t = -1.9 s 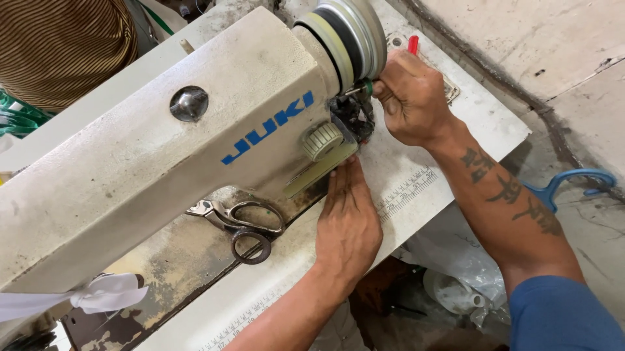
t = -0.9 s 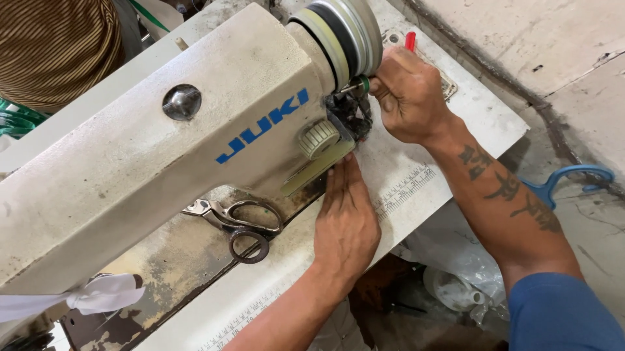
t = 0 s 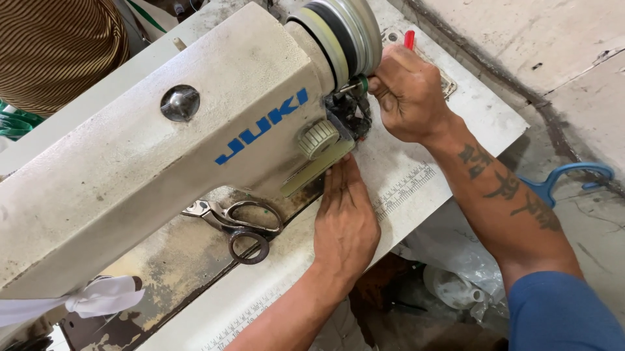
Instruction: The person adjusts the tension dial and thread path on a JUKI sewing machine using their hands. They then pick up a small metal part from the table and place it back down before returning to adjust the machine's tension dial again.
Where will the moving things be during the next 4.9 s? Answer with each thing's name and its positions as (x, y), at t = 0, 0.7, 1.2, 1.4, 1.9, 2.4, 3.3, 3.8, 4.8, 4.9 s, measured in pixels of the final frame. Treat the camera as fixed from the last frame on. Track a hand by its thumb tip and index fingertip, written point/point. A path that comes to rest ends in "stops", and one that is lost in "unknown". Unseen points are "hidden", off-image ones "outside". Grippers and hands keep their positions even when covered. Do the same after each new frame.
metal bobbin full of green thread: (362, 84) (363, 82) (363, 82) (364, 82) (362, 81) (362, 81) (363, 80) (410, 151) outside outside
thin pointed metal tool: (352, 87) (351, 86) (351, 86) (352, 86) (351, 85) (351, 86) (351, 85) (387, 181) hidden hidden
left hand: (351, 194)/(345, 158) (353, 197)/(345, 158) (353, 196)/(344, 158) (351, 197)/(344, 159) (351, 200)/(343, 159) (351, 197)/(343, 159) (351, 196)/(344, 158) (398, 289)/(392, 240) outside outside
right hand: (374, 71)/(375, 86) (374, 72)/(375, 88) (375, 72)/(376, 88) (376, 70)/(375, 87) (379, 72)/(375, 86) (374, 71)/(372, 86) (372, 71)/(373, 87) (416, 180)/(438, 189) (456, 126)/(456, 107) outside/(289, 348)

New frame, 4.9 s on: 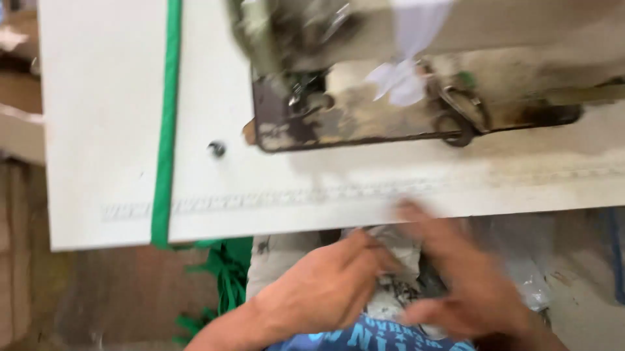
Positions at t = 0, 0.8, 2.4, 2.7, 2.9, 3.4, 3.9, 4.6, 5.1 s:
metal bobbin full of green thread: (314, 229) (320, 219) outside outside outside hidden hidden hidden hidden
nearly empty metal bobbin: hidden hidden hidden hidden hidden hidden (351, 244) (295, 196) (301, 202)
left hand: (370, 271)/(385, 257) (261, 216)/(321, 198) unknown
right hand: (446, 291)/(469, 219) (430, 232)/(456, 178) outside outside outside outside (361, 252)/(360, 245) (372, 76)/(365, 91) (354, 103)/(349, 109)

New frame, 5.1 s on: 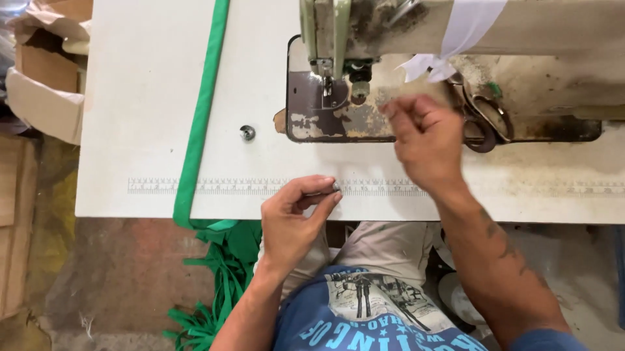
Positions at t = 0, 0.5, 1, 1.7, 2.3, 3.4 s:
nearly empty metal bobbin: (336, 186) (325, 192) (303, 187) (371, 194) (378, 197) (369, 216)
left hand: (339, 195)/(329, 179) (330, 202)/(321, 185) (307, 197)/(297, 183) (374, 204)/(366, 182) (378, 213)/(373, 192) (362, 221)/(358, 207)
right hand: (400, 97)/(394, 102) (415, 93)/(410, 103) (353, 180)/(341, 179) (388, 199)/(381, 208) (394, 242)/(382, 251) (385, 222)/(383, 227)

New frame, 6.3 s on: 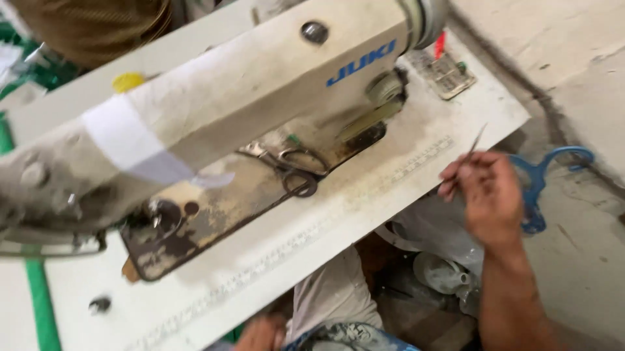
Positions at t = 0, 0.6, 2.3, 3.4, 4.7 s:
nearly empty metal bobbin: hidden (330, 223) hidden (421, 62) (415, 63)
thin pointed metal tool: (469, 156) (365, 224) hidden (412, 65) (406, 65)
left hand: (285, 320)/(291, 312) (317, 222)/(343, 218) (423, 184)/(422, 189) (422, 165)/(411, 172) (413, 152)/(408, 145)
right hand: (461, 169)/(461, 165) (379, 228)/(365, 219) (481, 127)/(475, 136) (432, 56)/(435, 57) (428, 53)/(428, 59)

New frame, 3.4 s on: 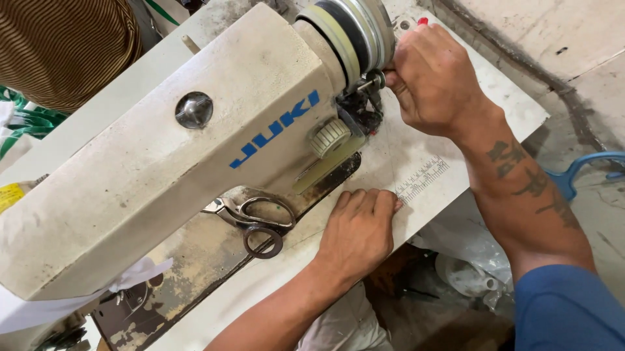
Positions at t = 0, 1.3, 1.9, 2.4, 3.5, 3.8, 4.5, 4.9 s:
left hand: (397, 203)/(387, 210) (386, 187)/(379, 178) (379, 190)/(375, 169) (376, 192)/(377, 169) (373, 198)/(375, 166) stops

